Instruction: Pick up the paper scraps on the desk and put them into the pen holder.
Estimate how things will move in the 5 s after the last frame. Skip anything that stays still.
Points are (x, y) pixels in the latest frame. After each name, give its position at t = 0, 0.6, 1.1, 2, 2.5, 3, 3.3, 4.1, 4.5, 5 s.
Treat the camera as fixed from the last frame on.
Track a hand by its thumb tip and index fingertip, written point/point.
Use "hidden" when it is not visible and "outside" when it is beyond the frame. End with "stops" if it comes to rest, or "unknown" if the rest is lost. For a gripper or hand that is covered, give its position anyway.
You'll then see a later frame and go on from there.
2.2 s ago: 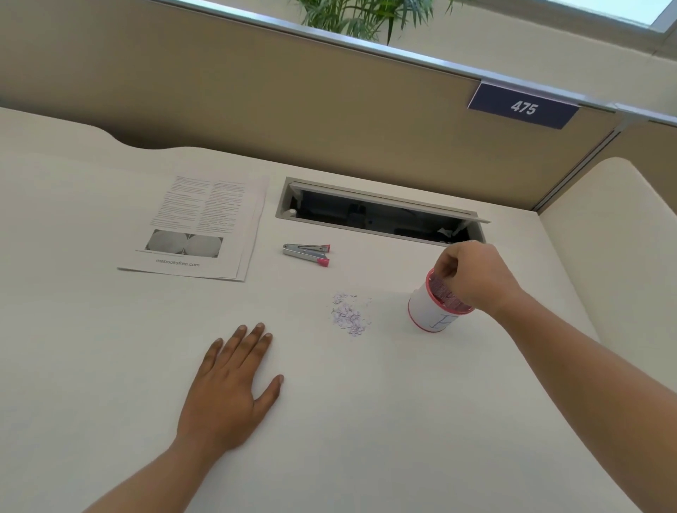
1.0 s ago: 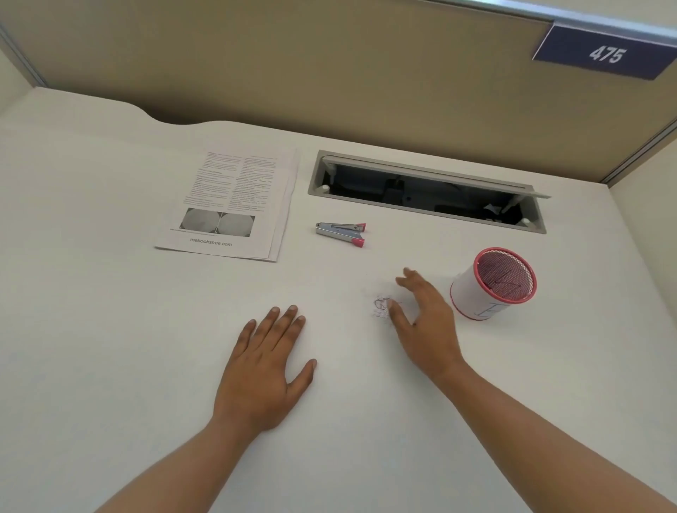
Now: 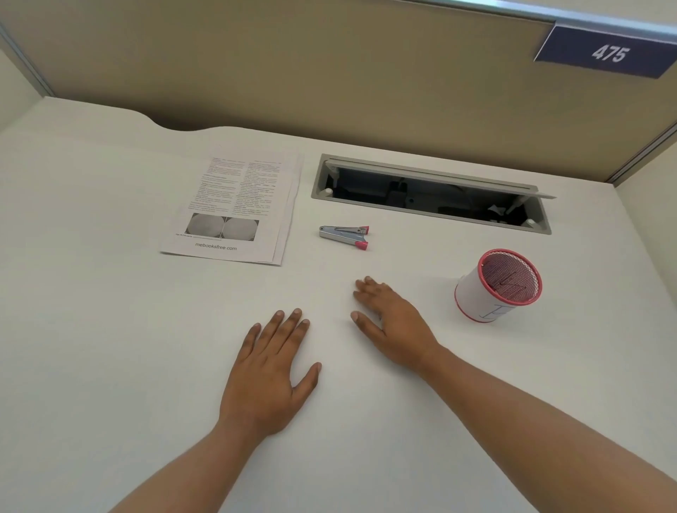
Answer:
pile of small paper scraps: (385, 310) (393, 315) (386, 316) (374, 319) (385, 321) stops
pinch of white paper scraps: hidden hidden hidden hidden (389, 311) (478, 274) (518, 269) (502, 282) hidden hidden
right hand: (355, 312)/(355, 289) (377, 301)/(379, 279) (372, 309)/(361, 292) (388, 315)/(384, 316) (397, 319)/(393, 319) (477, 274)/(479, 269) (517, 266)/(521, 268) (525, 273)/(500, 270) (533, 273)/(500, 265) (503, 251)/(477, 254)

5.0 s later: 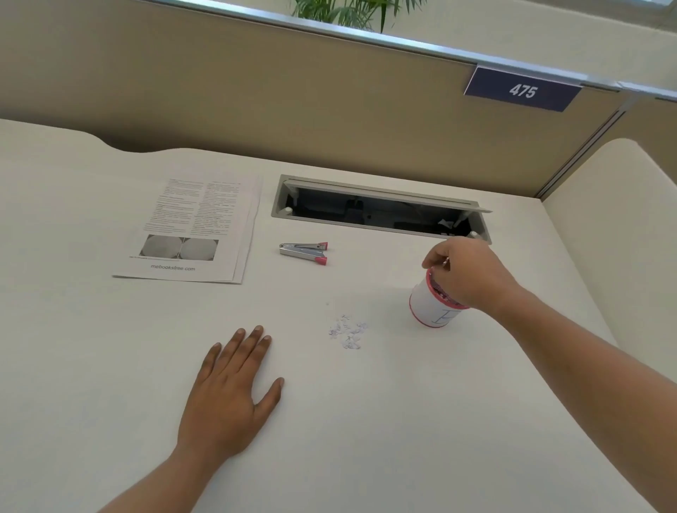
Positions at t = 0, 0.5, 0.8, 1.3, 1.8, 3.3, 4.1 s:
pile of small paper scraps: (348, 332) (341, 335) (337, 337) (343, 338) (334, 336) hidden (353, 346)
pinch of white paper scraps: hidden hidden hidden hidden hidden (343, 342) (401, 310)
right hand: (445, 260)/(425, 264) (346, 312)/(330, 294) (368, 338)/(345, 334) (365, 338)/(344, 325) (343, 331)/(336, 322) (356, 339)/(352, 341) (396, 312)/(402, 305)

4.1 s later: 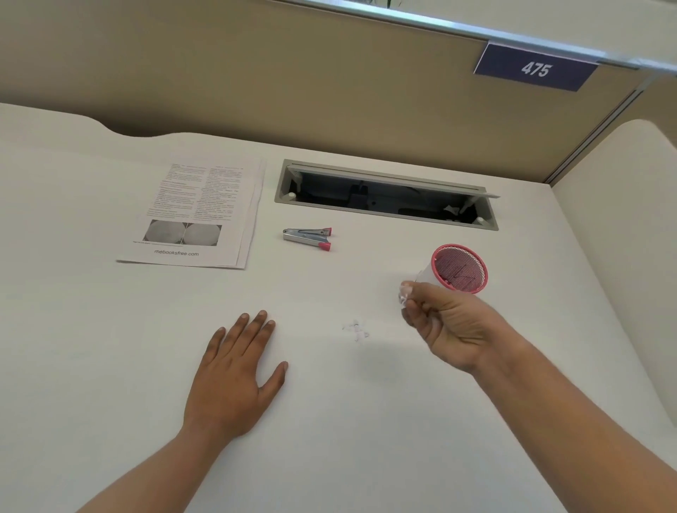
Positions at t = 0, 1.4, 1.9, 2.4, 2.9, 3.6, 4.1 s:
pinch of white paper scraps: (405, 294) (453, 272) hidden hidden hidden hidden hidden
right hand: (400, 296)/(407, 289) (470, 267)/(450, 265) (426, 283)/(408, 279) (374, 334)/(367, 339) (338, 332)/(336, 331) (351, 334)/(348, 330) (364, 332)/(354, 332)

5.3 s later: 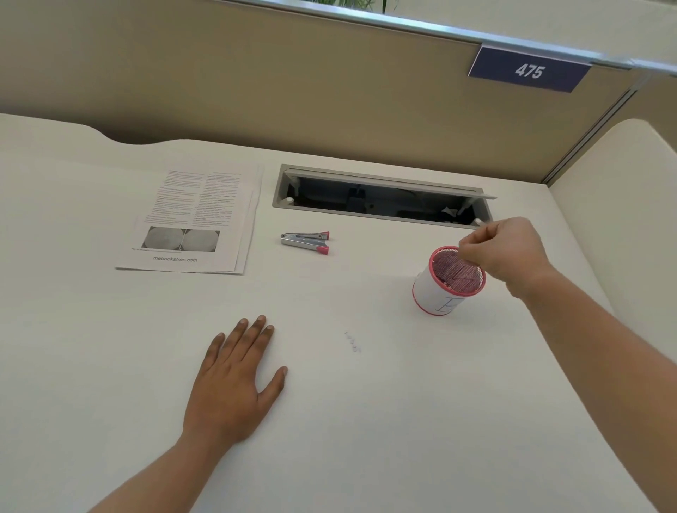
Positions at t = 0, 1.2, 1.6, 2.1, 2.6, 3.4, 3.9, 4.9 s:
pile of small paper scraps: (353, 342) (353, 342) (353, 342) hidden hidden hidden (448, 266) hidden
right hand: (463, 253)/(462, 252) (466, 269)/(452, 269) (396, 301)/(370, 301) (380, 344)/(349, 343) (361, 354)/(359, 354) (366, 348)/(365, 345) (444, 269)/(447, 265) (386, 332)/(370, 334)

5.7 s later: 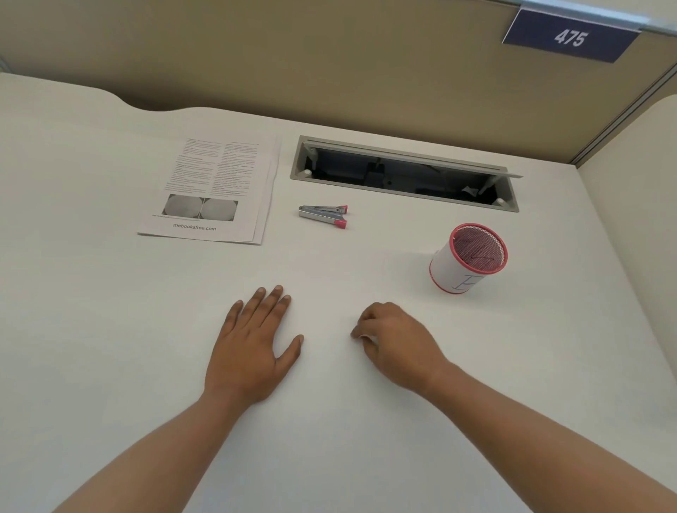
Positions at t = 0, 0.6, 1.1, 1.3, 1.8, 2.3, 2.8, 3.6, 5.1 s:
right hand: (367, 336)/(353, 334) (382, 328)/(375, 320) (391, 333)/(384, 338) (384, 339)/(379, 340) (433, 271)/(437, 263) (491, 232)/(475, 229) (379, 339)/(386, 339) (372, 333)/(386, 338) (382, 324)/(385, 323)

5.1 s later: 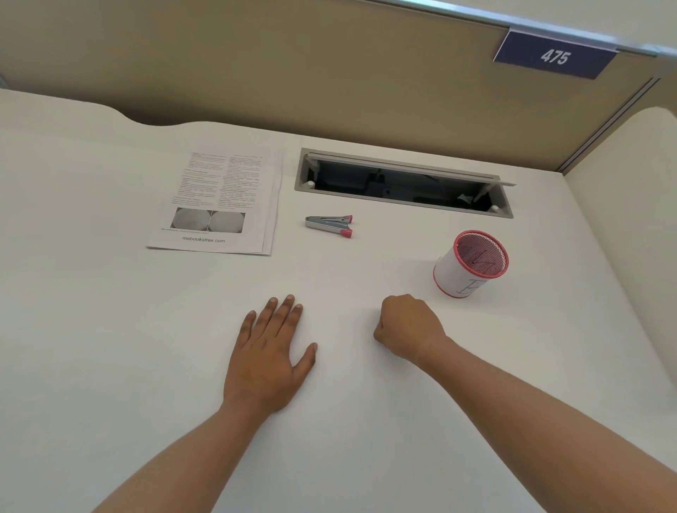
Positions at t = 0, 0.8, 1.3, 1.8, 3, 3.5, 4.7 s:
right hand: (392, 329)/(396, 329) (392, 324)/(397, 324) (384, 330)/(396, 325) (484, 241)/(493, 256) (406, 327)/(403, 330) (403, 322)/(403, 321) (433, 288)/(445, 298)

